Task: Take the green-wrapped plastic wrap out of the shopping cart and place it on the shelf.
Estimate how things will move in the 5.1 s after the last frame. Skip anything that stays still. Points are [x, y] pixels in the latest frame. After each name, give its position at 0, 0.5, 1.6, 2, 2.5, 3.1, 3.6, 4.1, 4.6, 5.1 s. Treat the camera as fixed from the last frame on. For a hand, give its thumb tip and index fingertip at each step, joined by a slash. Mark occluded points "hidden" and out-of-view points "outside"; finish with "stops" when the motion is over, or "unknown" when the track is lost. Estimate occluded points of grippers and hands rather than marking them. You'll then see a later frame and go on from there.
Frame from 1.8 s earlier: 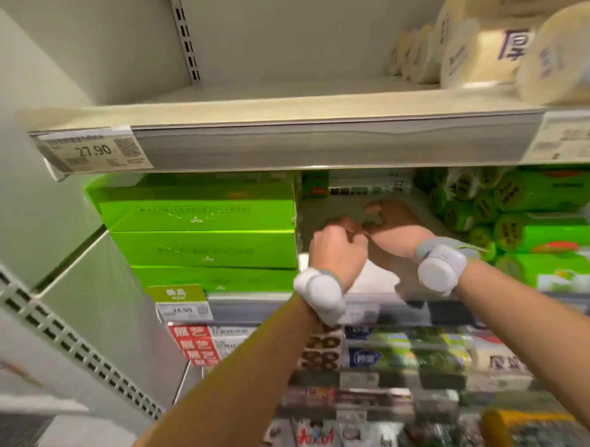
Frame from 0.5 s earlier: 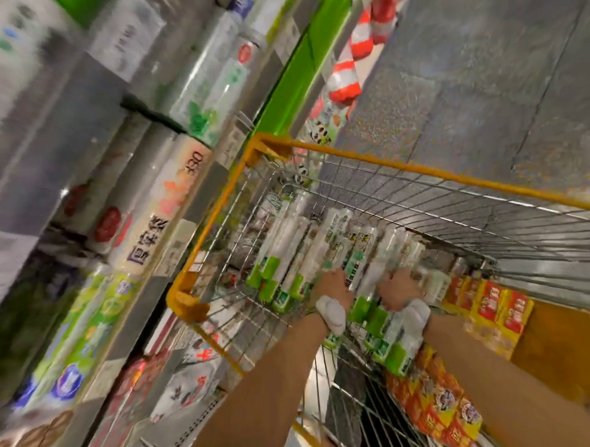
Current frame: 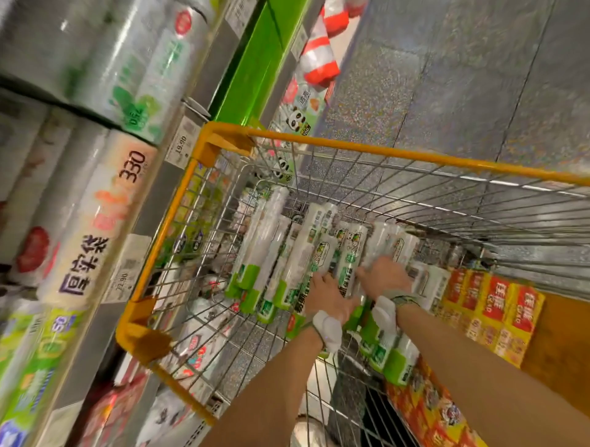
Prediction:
green-ended plastic wrap roll: [372, 267] [361, 274] hidden hidden hidden hidden hidden outside outside outside
green-ended plastic wrap roll: [347, 274] [326, 273] hidden hidden hidden hidden hidden outside outside outside
left hand: [358, 293]/[326, 276] [349, 298]/[306, 267] unknown

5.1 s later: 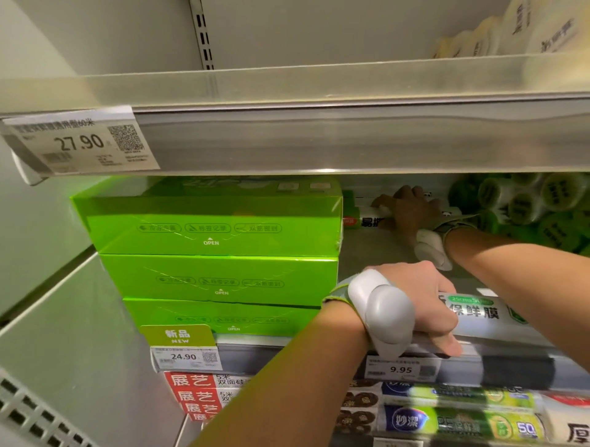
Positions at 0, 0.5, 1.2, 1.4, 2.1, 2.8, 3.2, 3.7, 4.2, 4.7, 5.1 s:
green-ended plastic wrap roll: [466, 315] [470, 313] [459, 294] [425, 254] [401, 234] [405, 232] [400, 233] [490, 227] hidden hidden hidden
left hand: [454, 333]/[445, 309] [453, 335]/[439, 313] [443, 303]/[436, 264] [429, 305]/[433, 287] [422, 299]/[429, 305] [424, 284]/[425, 311] [413, 268]/[415, 289] outside outside outside outside
right hand: [384, 224]/[374, 203] [378, 217]/[373, 204] [452, 292]/[446, 288] [430, 260]/[428, 242] [394, 229]/[391, 212] [393, 226]/[382, 210] [392, 230]/[394, 212] outside unknown

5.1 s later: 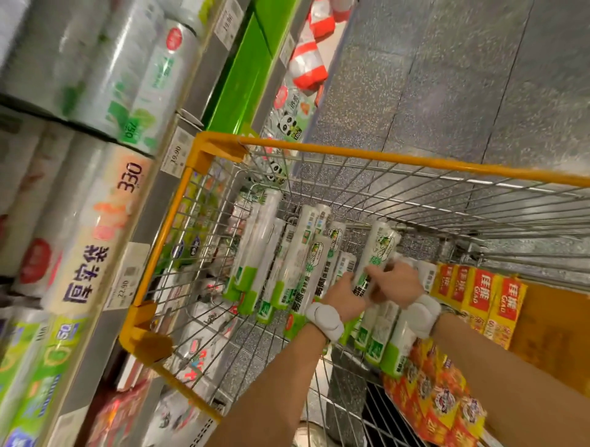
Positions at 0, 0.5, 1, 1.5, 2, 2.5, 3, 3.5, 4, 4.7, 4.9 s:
green-ended plastic wrap roll: [366, 277] [321, 264] [303, 278] outside hidden hidden hidden hidden hidden outside outside
green-ended plastic wrap roll: [380, 290] [367, 265] [369, 268] [305, 365] hidden hidden hidden hidden hidden outside outside
left hand: [386, 297]/[355, 275] [333, 290]/[326, 274] [315, 311]/[297, 280] outside unknown
right hand: [364, 266]/[373, 277] [354, 265]/[380, 267] [357, 261]/[375, 277] [306, 317]/[293, 360] unknown

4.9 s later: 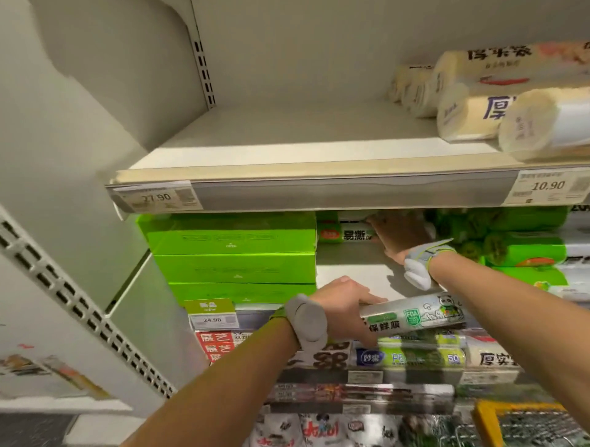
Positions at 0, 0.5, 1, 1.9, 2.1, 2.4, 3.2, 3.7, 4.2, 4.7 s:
green-ended plastic wrap roll: [392, 320] [393, 319] [390, 314] [377, 254] [372, 249] [370, 247] [376, 245] [382, 247] stops
left hand: [376, 339]/[392, 309] [377, 338]/[391, 306] [375, 339]/[380, 320] [379, 284]/[384, 287] [372, 277]/[369, 268] [363, 271]/[349, 268] [358, 265]/[344, 263] [503, 351]/[503, 347] outside outside
right hand: [373, 236]/[367, 218] [372, 235]/[357, 217] [358, 266]/[352, 256] [393, 265]/[404, 260] [384, 259]/[379, 235] [380, 250]/[373, 229] [374, 255]/[367, 232] [510, 347]/[497, 321] outside outside

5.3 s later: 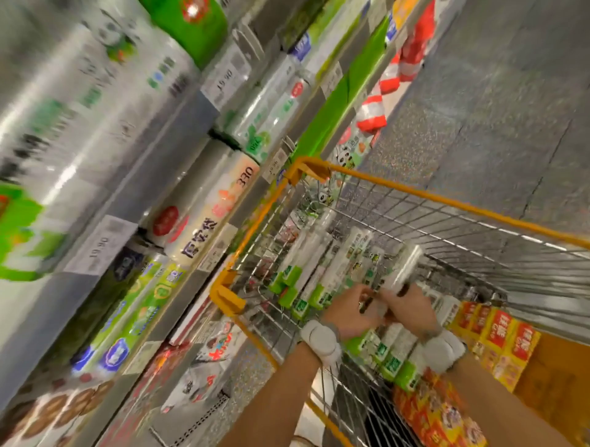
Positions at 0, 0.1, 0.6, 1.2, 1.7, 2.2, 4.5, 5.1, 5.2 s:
green-ended plastic wrap roll: [384, 297] [384, 288] [275, 296] outside outside outside hidden hidden hidden
green-ended plastic wrap roll: [401, 348] [401, 348] hidden hidden hidden hidden [418, 330] stops
green-ended plastic wrap roll: [387, 341] [387, 341] [387, 341] [387, 341] [387, 341] [387, 341] [387, 341] [398, 321] [399, 322]
left hand: [387, 313]/[374, 294] [379, 317]/[364, 284] [214, 434]/[186, 349] outside outside outside [397, 355]/[388, 343] [409, 364]/[398, 353] [414, 361]/[399, 356]
right hand: [374, 289]/[386, 299] [374, 285]/[382, 294] [243, 336]/[259, 334] outside outside outside [426, 334]/[413, 327] [429, 333]/[413, 323] [431, 333]/[413, 323]

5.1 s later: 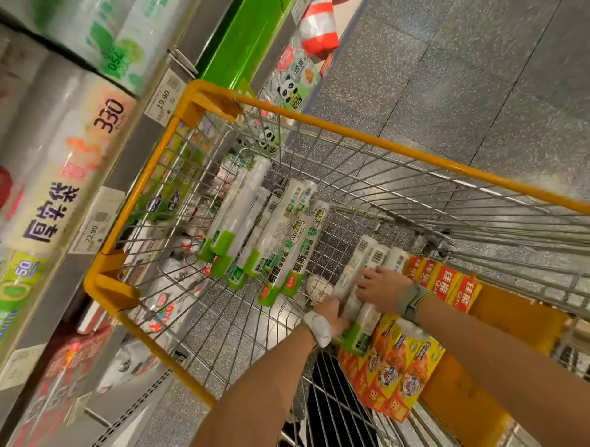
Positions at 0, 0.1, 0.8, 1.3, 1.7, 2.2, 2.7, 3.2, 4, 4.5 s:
green-ended plastic wrap roll: [361, 290] [362, 292] [348, 296] outside hidden hidden hidden outside outside hidden
green-ended plastic wrap roll: [346, 281] [346, 282] [261, 278] hidden hidden hidden outside outside outside outside
left hand: [353, 325]/[344, 313] [358, 323]/[345, 317] [274, 302]/[254, 283] outside unknown
right hand: [373, 295]/[358, 285] [376, 295]/[358, 285] [322, 296]/[326, 264] outside unknown

